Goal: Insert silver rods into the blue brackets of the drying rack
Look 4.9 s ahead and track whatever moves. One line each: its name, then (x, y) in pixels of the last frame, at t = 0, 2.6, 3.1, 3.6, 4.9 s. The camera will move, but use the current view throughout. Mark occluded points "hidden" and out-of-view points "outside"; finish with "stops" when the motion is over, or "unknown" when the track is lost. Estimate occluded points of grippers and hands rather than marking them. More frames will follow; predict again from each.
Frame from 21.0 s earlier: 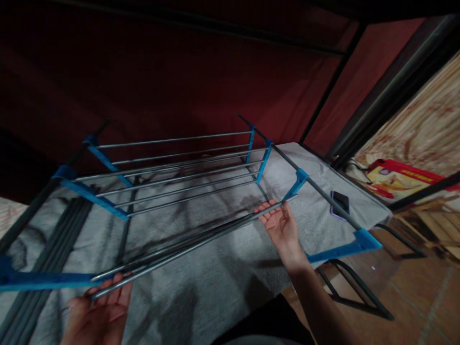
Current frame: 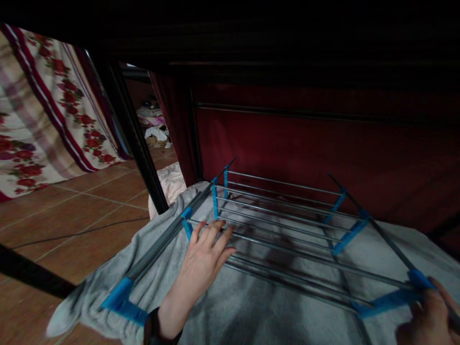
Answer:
silver metal rod: (284, 248) (271, 241) stops
silver metal rod: hidden hidden (267, 340) (243, 298) (269, 307)

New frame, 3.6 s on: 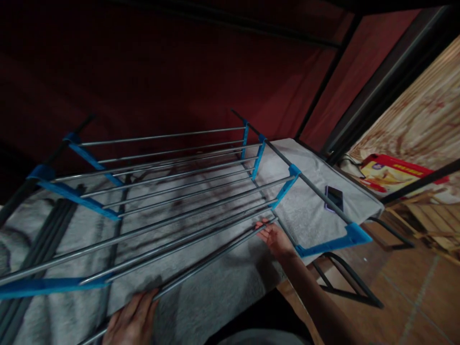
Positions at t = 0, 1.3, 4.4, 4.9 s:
silver metal rod: (190, 273) (214, 262) (213, 247) (201, 256)

